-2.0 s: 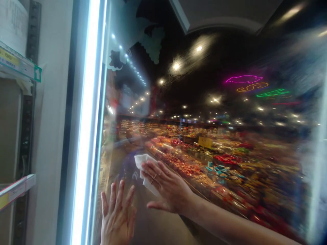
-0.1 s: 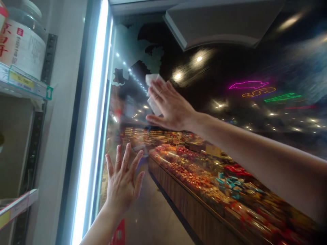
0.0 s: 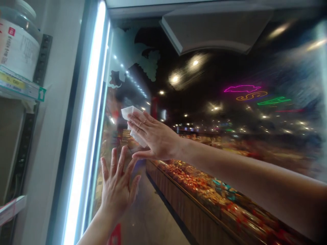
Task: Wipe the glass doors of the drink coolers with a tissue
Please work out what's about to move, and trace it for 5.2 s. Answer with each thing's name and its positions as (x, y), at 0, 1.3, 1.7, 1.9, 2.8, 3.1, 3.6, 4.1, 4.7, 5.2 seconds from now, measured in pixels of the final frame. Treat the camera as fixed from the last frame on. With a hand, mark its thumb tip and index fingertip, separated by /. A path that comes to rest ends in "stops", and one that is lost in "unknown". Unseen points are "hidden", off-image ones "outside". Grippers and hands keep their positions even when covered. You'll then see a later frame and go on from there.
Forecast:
white tissue: (135, 123) (299, 80) (295, 110) (304, 118) (319, 138) (274, 169) (251, 212) (252, 233) (263, 180) (228, 203)
left hand: (135, 173)/(137, 155) (206, 145)/(210, 122) (212, 153)/(217, 129) (214, 156)/(222, 132) unknown
right hand: (130, 158)/(124, 121) (267, 98)/(284, 68) (259, 135)/(279, 99) (257, 147)/(288, 112) (276, 151)/(303, 125) (243, 201)/(261, 165) (222, 239)/(239, 204) outside/(240, 225) (231, 203)/(256, 177) (197, 227)/(220, 200)

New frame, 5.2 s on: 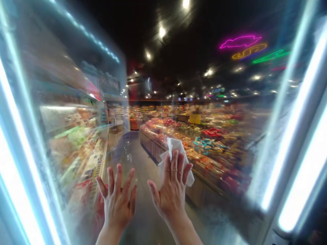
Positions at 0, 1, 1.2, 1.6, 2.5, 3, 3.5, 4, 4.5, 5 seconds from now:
white tissue: (175, 159) (133, 168) (130, 179) (122, 168) (146, 173) (203, 167) (230, 164) (210, 169) (152, 164) (114, 130)
left hand: (135, 187)/(132, 171) (104, 190)/(99, 176) (102, 189)/(96, 176) (103, 190)/(97, 177) (117, 194)/(116, 179) (165, 190)/(170, 175) (176, 193)/(184, 179) (164, 192)/(170, 179) (120, 186)/(120, 171) (97, 174)/(92, 159)
right hand: (149, 180)/(168, 158) (107, 192)/(125, 168) (105, 202)/(120, 177) (95, 195)/(114, 168) (123, 201)/(139, 174) (184, 187)/(199, 166) (206, 182)/(227, 164) (187, 184)/(204, 168) (137, 190)/(139, 168) (104, 162)/(101, 137)

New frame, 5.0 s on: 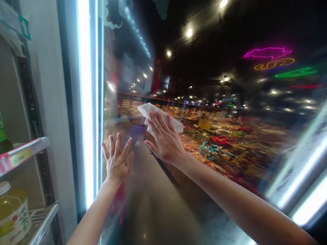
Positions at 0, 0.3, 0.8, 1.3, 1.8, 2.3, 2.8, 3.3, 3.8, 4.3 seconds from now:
white tissue: (157, 118) (143, 111) (134, 76) (159, 66) (199, 88) (254, 75) (309, 80) (272, 133) (217, 157) (165, 161)
left hand: (130, 154)/(130, 140) (129, 150)/(130, 135) (131, 139)/(132, 124) (143, 129)/(148, 113) (181, 128)/(188, 110) (199, 131)/(211, 112) (207, 143)/(219, 125) (197, 170)/(206, 157) (171, 175)/(178, 162) (135, 173)/(139, 161)
right hand: (144, 145)/(145, 123) (137, 135)/(131, 115) (129, 105)/(125, 82) (148, 92)/(147, 64) (193, 111)/(191, 79) (225, 104)/(237, 72) (256, 107)/(292, 74) (240, 151)/(271, 132) (194, 170)/(215, 156) (150, 173)/(157, 159)

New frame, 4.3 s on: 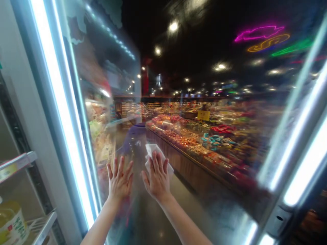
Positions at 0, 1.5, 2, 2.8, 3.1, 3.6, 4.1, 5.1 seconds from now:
white tissue: (157, 159) (245, 153) (258, 137) (204, 201) (211, 146) (217, 105) (210, 145) (240, 156)
left hand: (131, 175)/(132, 163) (188, 189)/(198, 179) (195, 187)/(204, 176) (174, 214)/(179, 202) (158, 179)/(163, 166) (169, 148)/(175, 129) (174, 168)/(182, 154) (201, 171)/(210, 155)
right hand: (144, 173)/(148, 158) (223, 167)/(244, 154) (233, 153)/(258, 137) (196, 214)/(197, 201) (187, 162)/(203, 143) (198, 128)/(201, 104) (193, 166)/(199, 147) (217, 175)/(234, 155)

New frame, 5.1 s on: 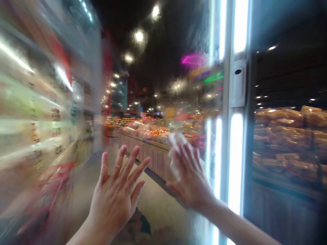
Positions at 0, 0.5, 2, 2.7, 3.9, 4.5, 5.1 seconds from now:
white tissue: (182, 153) (123, 155) (43, 146) (76, 31) outside (186, 187) (202, 186)
left hand: (145, 181)/(148, 157) (90, 173)/(84, 146) (47, 200)/(29, 179) (50, 198)/(32, 176) outside/(80, 234) outside/(140, 221) (165, 236)/(171, 209)
right hand: (166, 182)/(175, 152) (116, 207)/(108, 162) (40, 197)/(26, 152) (54, 56)/(73, 23) outside/(104, 243) (155, 220)/(182, 195) (174, 214)/(201, 191)

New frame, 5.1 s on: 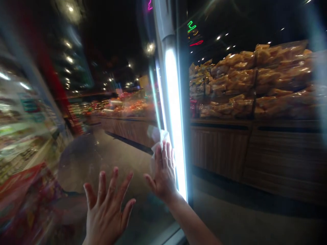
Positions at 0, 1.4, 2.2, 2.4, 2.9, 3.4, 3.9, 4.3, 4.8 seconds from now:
white tissue: (162, 146) (82, 139) outside outside outside hidden (5, 184) (70, 171) (128, 211)
left hand: (134, 196)/(131, 175) (73, 190)/(72, 169) (49, 215)/(41, 198) (52, 210)/(47, 193) (43, 218)/(26, 206) (52, 224)/(28, 214) outside outside (97, 229)/(87, 220)
right hand: (142, 177)/(159, 151) (89, 178)/(65, 138) outside outside outside outside outside (60, 235)/(50, 192) (121, 234)/(115, 212)

